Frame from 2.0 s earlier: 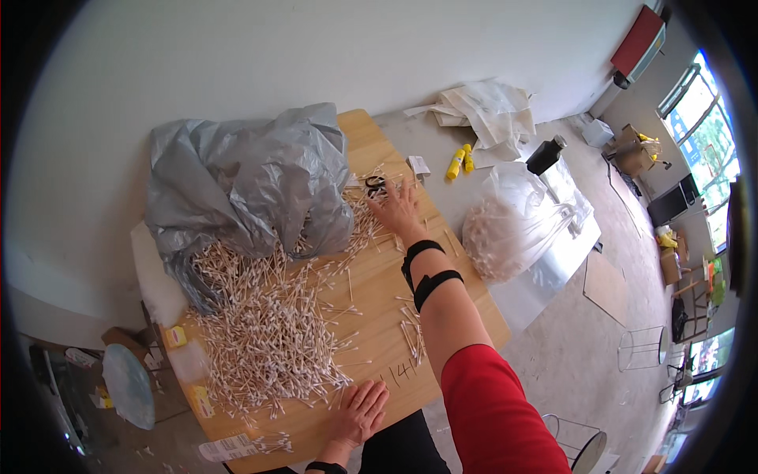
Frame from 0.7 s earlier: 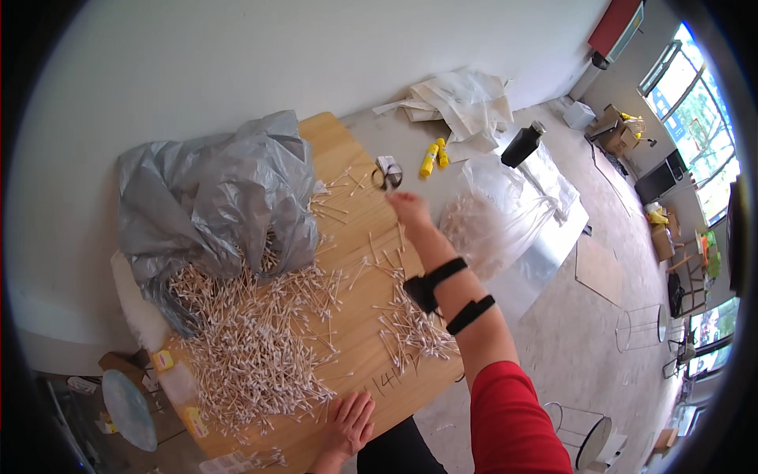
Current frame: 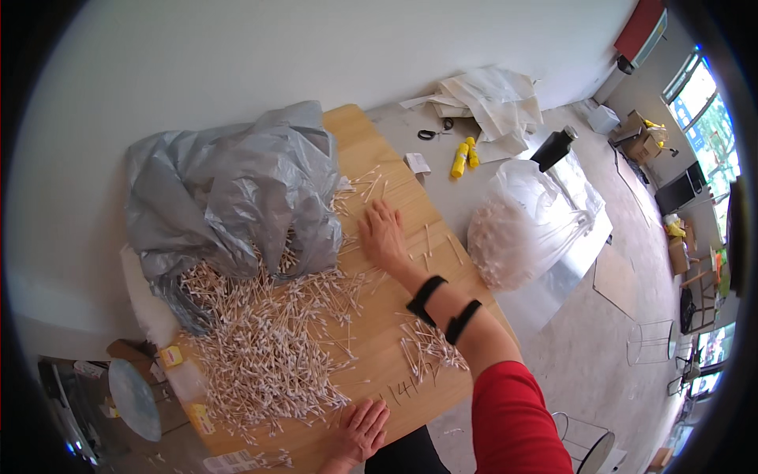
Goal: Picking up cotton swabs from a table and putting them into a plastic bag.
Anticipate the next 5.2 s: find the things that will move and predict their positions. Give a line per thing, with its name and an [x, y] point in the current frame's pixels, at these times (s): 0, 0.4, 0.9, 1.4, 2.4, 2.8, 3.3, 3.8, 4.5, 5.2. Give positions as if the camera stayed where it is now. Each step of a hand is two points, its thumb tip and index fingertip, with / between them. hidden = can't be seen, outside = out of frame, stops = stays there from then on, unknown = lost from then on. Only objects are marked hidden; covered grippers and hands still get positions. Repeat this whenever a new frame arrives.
pair of cotton swabs: hidden hidden hidden hidden [453, 242] [435, 266] [380, 435] outside hidden hidden
loose cluster of cotton swabs: [360, 190] [347, 211] [279, 303] hidden hidden hidden hidden hidden hidden hidden
left hand: [383, 431]/[386, 412] [386, 432]/[388, 412] [386, 428]/[385, 411] [385, 429]/[388, 407] [384, 429]/[389, 407] [382, 427]/[386, 406] [362, 443]/[360, 426] outside unknown
right hand: [363, 218]/[373, 197] [344, 195]/[344, 180] [279, 309]/[279, 287] [397, 233]/[413, 210] [455, 243]/[461, 241] [439, 273]/[437, 267] [389, 448]/[394, 440] outside unknown

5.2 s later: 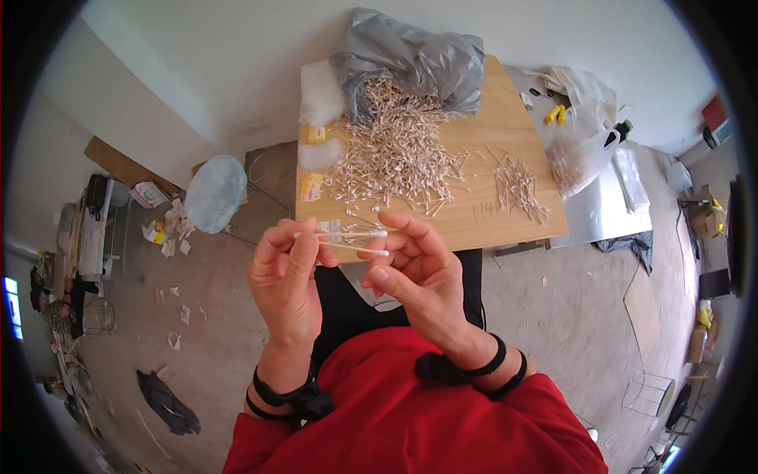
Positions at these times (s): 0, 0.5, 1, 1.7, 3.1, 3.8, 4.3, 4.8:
handful of cotton swabs: [518, 186] [518, 186] [518, 186] [518, 186] [518, 186] [519, 178] [517, 166] [514, 164]
pair of cotton swabs: [345, 242] [375, 234] [391, 237] [424, 225] hidden hidden hidden hidden
left hand: [306, 239]/[308, 224] [347, 235]/[346, 215] [367, 235]/[371, 231] [348, 305]/[348, 298] [327, 289]/[333, 289] [319, 286]/[323, 290] stops
right hand: [380, 267]/[384, 216] [405, 247]/[406, 226] [410, 246]/[408, 234] [438, 228]/[438, 226] [452, 218]/[456, 208] [494, 217]/[528, 185] [484, 182]/[513, 159] [494, 181]/[502, 169]

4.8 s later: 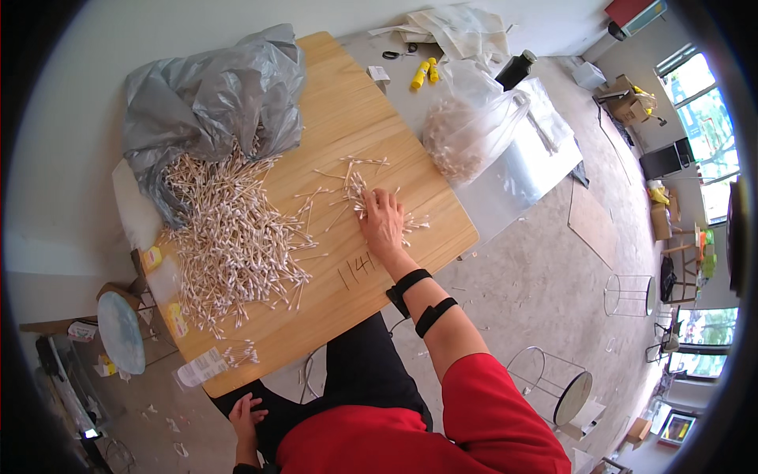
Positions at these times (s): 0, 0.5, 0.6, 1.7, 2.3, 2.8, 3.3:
translucent white plastic bag: [468, 124] [468, 124] [468, 124] [446, 133] [447, 125] [470, 124] [470, 124]
handful of cotton swabs: [371, 201] [380, 190] [391, 179] [468, 131] [469, 109] stops
left hand: [244, 398]/[250, 395] [257, 347]/[262, 325] [271, 319]/[277, 297] [249, 338]/[253, 326] [251, 349]/[257, 340] [274, 348]/[279, 340] [325, 345]/[328, 337]
right hand: [361, 213]/[366, 193] [371, 192]/[373, 187] [379, 181]/[381, 173] [443, 135]/[443, 138] [452, 75]/[453, 82] [471, 187]/[470, 184] [352, 186]/[351, 162]

